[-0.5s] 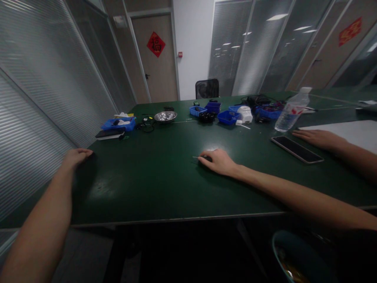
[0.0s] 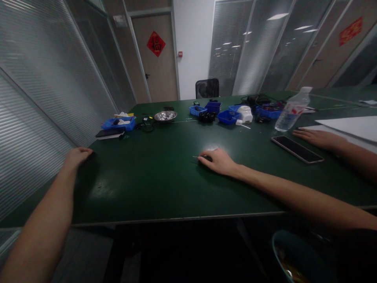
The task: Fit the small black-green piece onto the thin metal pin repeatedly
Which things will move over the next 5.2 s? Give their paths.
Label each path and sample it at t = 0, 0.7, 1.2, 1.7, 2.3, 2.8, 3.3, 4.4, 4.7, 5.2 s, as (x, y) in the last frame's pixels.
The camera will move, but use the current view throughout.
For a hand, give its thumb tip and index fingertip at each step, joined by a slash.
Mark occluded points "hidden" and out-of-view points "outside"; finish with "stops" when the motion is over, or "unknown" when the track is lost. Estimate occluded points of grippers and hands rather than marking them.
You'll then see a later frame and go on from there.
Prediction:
small black-green piece: hidden hidden (94, 152) (130, 156) (187, 163) stops
right hand: (199, 159)/(199, 158) (199, 159)/(199, 158) (199, 159)/(199, 158) (199, 159)/(199, 158) (198, 164)/(197, 163) (198, 166)/(197, 165) stops

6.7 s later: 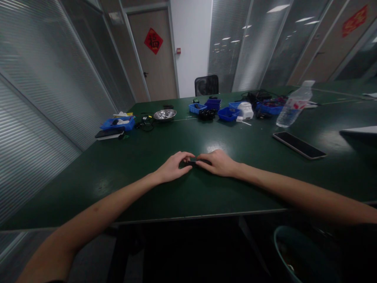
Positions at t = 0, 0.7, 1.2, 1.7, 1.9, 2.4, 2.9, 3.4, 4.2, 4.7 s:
small black-green piece: (191, 161) (190, 162) (179, 158) (179, 160) (179, 160) (183, 164) (173, 156) (92, 154) hidden hidden
left hand: (192, 168)/(195, 158) (189, 167)/(194, 156) (179, 161)/(184, 155) (168, 162)/(182, 154) (168, 162)/(181, 155) (179, 167)/(187, 163) (170, 159)/(176, 154) (94, 153)/(92, 152) (90, 151)/(87, 154) unknown

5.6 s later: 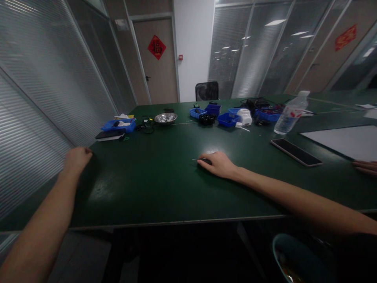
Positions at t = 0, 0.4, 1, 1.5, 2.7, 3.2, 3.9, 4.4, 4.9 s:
small black-green piece: hidden hidden hidden hidden hidden hidden (96, 150) (105, 152) (184, 165)
left hand: (91, 153)/(90, 154) (92, 153)/(90, 154) (91, 154)/(89, 155) (91, 153)/(89, 155) (93, 153)/(88, 155) (93, 154)/(90, 157) (98, 151)/(92, 154) (107, 151)/(101, 151) (186, 168)/(184, 167)

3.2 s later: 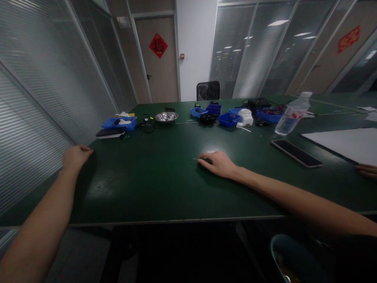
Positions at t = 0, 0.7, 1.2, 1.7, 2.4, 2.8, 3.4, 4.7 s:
small black-green piece: hidden (96, 148) (105, 149) (185, 164) (187, 168) (188, 169) stops
thin metal pin tool with black handle: (203, 160) (203, 159) (203, 159) (203, 162) (203, 167) stops
left hand: (94, 151)/(90, 154) (98, 149)/(92, 151) (107, 149)/(101, 149) (186, 167)/(184, 166) (189, 172)/(188, 169) (190, 173)/(189, 170) (190, 173)/(190, 170) (193, 175)/(190, 172)
right hand: (199, 161)/(199, 160) (199, 161)/(199, 160) (199, 161)/(199, 160) (200, 164)/(198, 163) (201, 169)/(197, 169) (200, 170)/(197, 169) (200, 170)/(197, 170) (198, 173)/(195, 171)

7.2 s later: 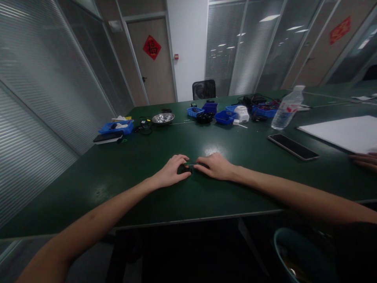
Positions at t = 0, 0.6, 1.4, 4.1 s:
left hand: (190, 175)/(188, 170) (189, 175)/(185, 167) (189, 177)/(186, 168) (91, 156)/(90, 161)

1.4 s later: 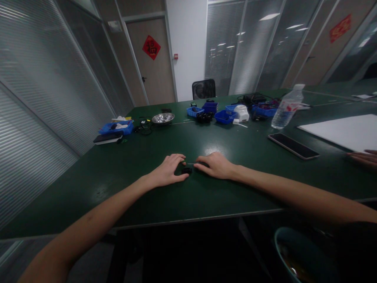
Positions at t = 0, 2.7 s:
left hand: (189, 176)/(186, 168) (91, 157)/(90, 161)

